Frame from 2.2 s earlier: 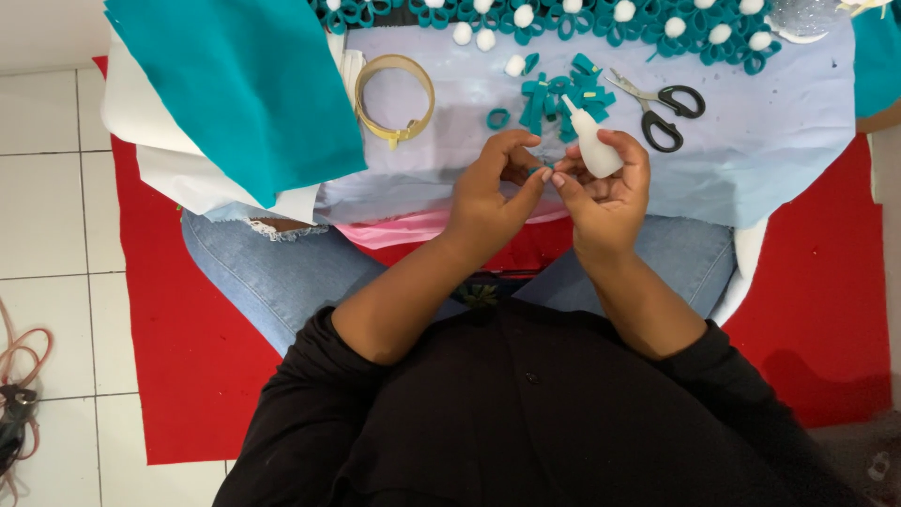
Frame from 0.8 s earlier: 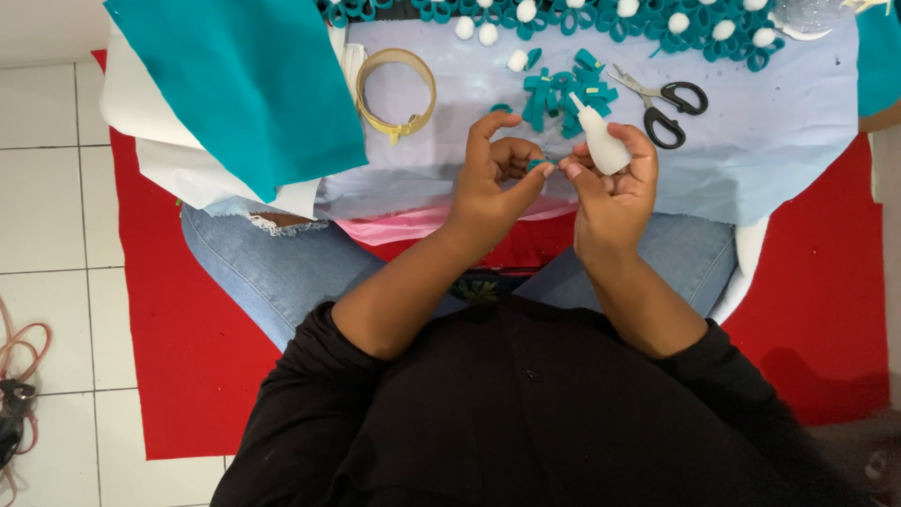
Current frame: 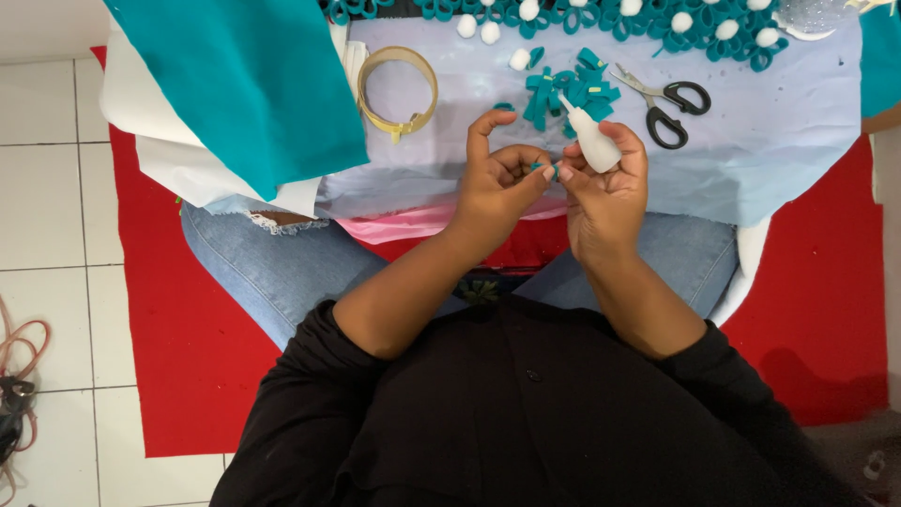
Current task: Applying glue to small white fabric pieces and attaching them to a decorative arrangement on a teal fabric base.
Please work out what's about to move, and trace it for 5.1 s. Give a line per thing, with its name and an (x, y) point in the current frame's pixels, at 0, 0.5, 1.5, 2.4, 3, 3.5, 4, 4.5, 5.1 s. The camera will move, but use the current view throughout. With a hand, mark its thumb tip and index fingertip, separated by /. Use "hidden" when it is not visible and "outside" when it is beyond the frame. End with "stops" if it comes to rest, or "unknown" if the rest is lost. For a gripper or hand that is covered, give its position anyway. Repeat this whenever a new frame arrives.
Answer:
white glue bottle: (593, 141) (587, 142) (613, 128) (629, 131) (590, 154) (581, 138) (572, 142) (572, 143) (564, 141)
small teal felt strip: (545, 166) (542, 165) (561, 162) (511, 130) (524, 142) stops
left hand: (546, 169)/(513, 114) (546, 172)/(506, 114) (554, 172)/(556, 140) (508, 134)/(515, 120) (518, 146)/(523, 135) (516, 147)/(516, 136) stops
right hand: (559, 165)/(606, 126) (550, 167)/(598, 124) (576, 161)/(630, 115) (629, 142)/(651, 118) (597, 158)/(601, 142) (581, 132)/(583, 127) (572, 133)/(575, 135) (567, 136)/(572, 142) (558, 136)/(568, 139)

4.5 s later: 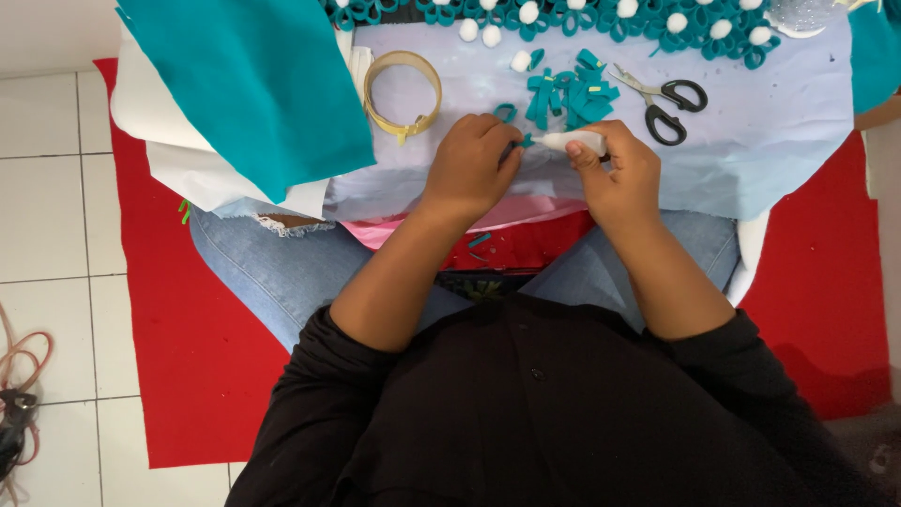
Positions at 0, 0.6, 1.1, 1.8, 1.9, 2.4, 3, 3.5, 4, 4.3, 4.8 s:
white glue bottle: (576, 142) (568, 140) (561, 138) (580, 120) (577, 118) (568, 122) (581, 143) (602, 145) (590, 136) (583, 130) (581, 136)
left hand: (518, 147)/(519, 138) (518, 148)/(516, 142) (519, 148)/(516, 144) (519, 146)/(517, 141) (519, 148)/(519, 142) (519, 149)/(516, 141) (523, 142)/(513, 138) (520, 146)/(517, 139) (520, 149)/(526, 151) (517, 159)/(537, 126) (517, 163)/(536, 123)
right hand: (570, 136)/(576, 141) (562, 136)/(571, 138) (555, 134)/(567, 134) (575, 117)/(586, 116) (566, 119)/(577, 116) (559, 123)/(570, 120) (583, 145)/(586, 139) (613, 146)/(611, 143) (595, 135)/(595, 132) (584, 124)/(587, 132) (577, 129)/(589, 143)

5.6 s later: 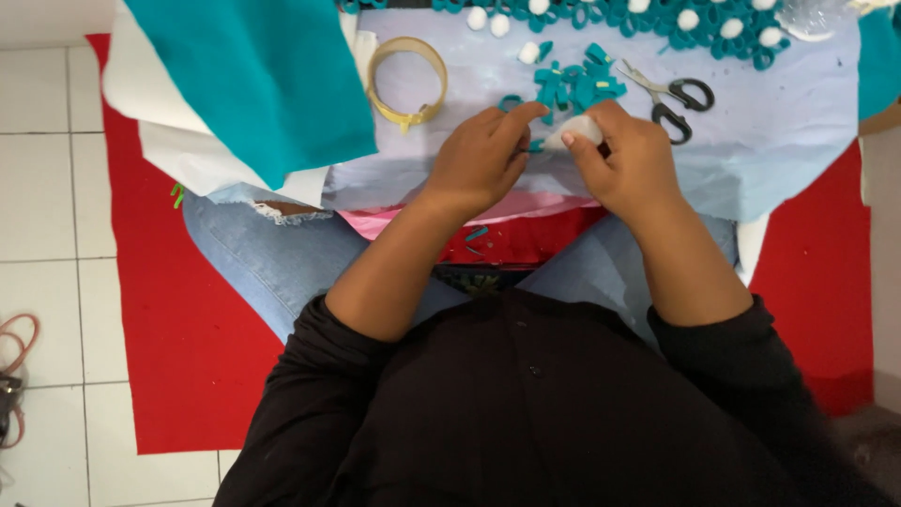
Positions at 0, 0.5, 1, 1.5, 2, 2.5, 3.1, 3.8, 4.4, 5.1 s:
white glue bottle: (576, 132) (610, 129) (607, 140) (587, 149) (577, 154) (573, 159) (563, 156) (575, 161) (583, 170) (587, 175)
black-handled scissors: (667, 99) (667, 99) (667, 99) (667, 99) (667, 99) (667, 99) (666, 114) (613, 190) (621, 194) (614, 197)
small teal felt strip: (535, 146) (536, 141) (524, 121) (528, 119) (526, 128) (524, 121) stops
left hand: (524, 158)/(541, 112) (523, 155)/(536, 116) (517, 132)/(522, 109) (524, 132)/(527, 112) (526, 130)/(532, 125) (576, 172)/(574, 152) (565, 170)/(559, 153) (570, 168)/(573, 153) (573, 175)/(586, 157) (577, 179)/(591, 160)
right hand: (571, 130)/(585, 134) (622, 123)/(629, 125) (606, 152)/(618, 141) (587, 162)/(596, 148) (577, 173)/(583, 155) (568, 181)/(580, 157) (663, 140)/(684, 102) (591, 236)/(622, 167) (591, 221)/(626, 171) (582, 218)/(621, 179)

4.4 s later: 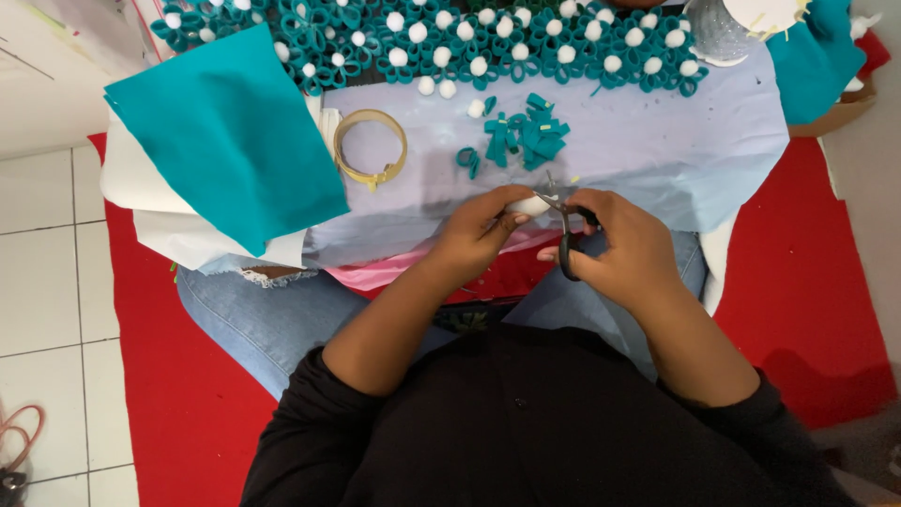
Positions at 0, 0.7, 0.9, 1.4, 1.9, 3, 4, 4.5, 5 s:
white glue bottle: (531, 206) (536, 209) (533, 210) (542, 227) (547, 234) (541, 238) (531, 207) (524, 200) (526, 198)
black-handled scissors: (569, 223) (566, 226) (564, 230) (593, 257) (588, 254) (600, 260) (594, 211) (592, 201) (596, 199)
left hand: (523, 211)/(532, 194) (527, 214)/(537, 196) (525, 212)/(534, 193) (533, 227)/(549, 210) (535, 230)/(553, 215) (533, 238)/(552, 222) (522, 223)/(526, 194) (516, 215)/(515, 192) (516, 213)/(518, 190)
right hand: (543, 250)/(567, 202) (538, 248)/(567, 209) (538, 247)/(566, 215) (559, 269)/(586, 228) (569, 270)/(578, 230) (586, 280)/(589, 242) (587, 225)/(592, 189) (592, 208)/(593, 177) (595, 202)/(594, 180)

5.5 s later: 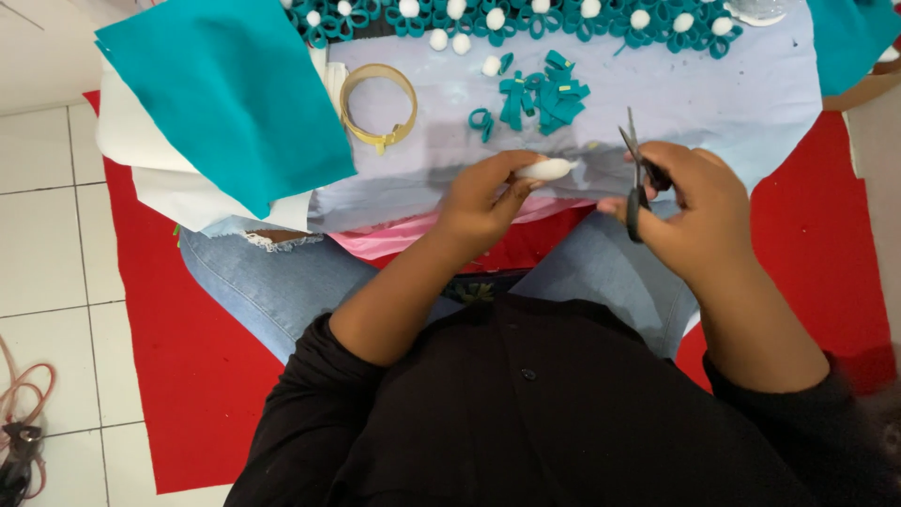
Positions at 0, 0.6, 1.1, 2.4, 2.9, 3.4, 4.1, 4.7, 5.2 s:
white glue bottle: (545, 170) (552, 197) (546, 173) (567, 178) (568, 173) (559, 146) (566, 146) (559, 148) (558, 150)
black-handled scissors: (641, 176) (611, 218) (650, 112) (644, 67) stops
left hand: (531, 183)/(539, 159) (542, 197)/(560, 183) (536, 186)/(546, 167) (565, 188)/(563, 170) (566, 186)/(567, 167) (559, 162)/(554, 137) (501, 129)/(488, 122) (480, 112)/(489, 100) (482, 110)/(483, 103)
right hand: (599, 202)/(623, 165) (574, 253)/(605, 216) (623, 142)/(666, 98) outside outside (557, 161)/(560, 133) (564, 151)/(571, 144) (558, 157)/(564, 149) (556, 159)/(563, 150)

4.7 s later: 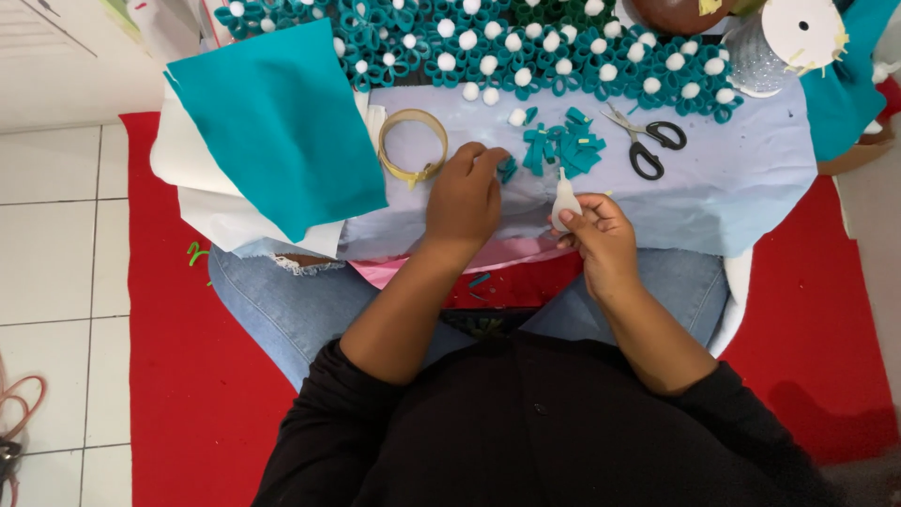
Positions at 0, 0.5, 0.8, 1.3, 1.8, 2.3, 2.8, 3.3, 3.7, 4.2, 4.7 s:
white glue bottle: (565, 204) (564, 205) (560, 207) (562, 208) (562, 208) (565, 201) (558, 197) (555, 194) (551, 193) (552, 191) (536, 159)
small teal felt strip: (505, 175) (507, 175) (504, 175) (497, 179) (489, 183) (516, 185) stops
left hand: (496, 168)/(506, 158) (498, 166)/(499, 160) (494, 166)/(493, 160) (504, 174)/(496, 173) (490, 176)/(488, 182) (512, 191)/(509, 191) (509, 196)/(508, 181) stops
right hand: (564, 212)/(570, 205) (562, 213)/(568, 206) (559, 214)/(566, 207) (558, 216)/(565, 208) (559, 215)/(566, 208) (566, 211)/(570, 203) (559, 199)/(563, 189) (557, 195)/(562, 186) (555, 194)/(562, 188) (555, 192)/(565, 185) (528, 167)/(554, 164)

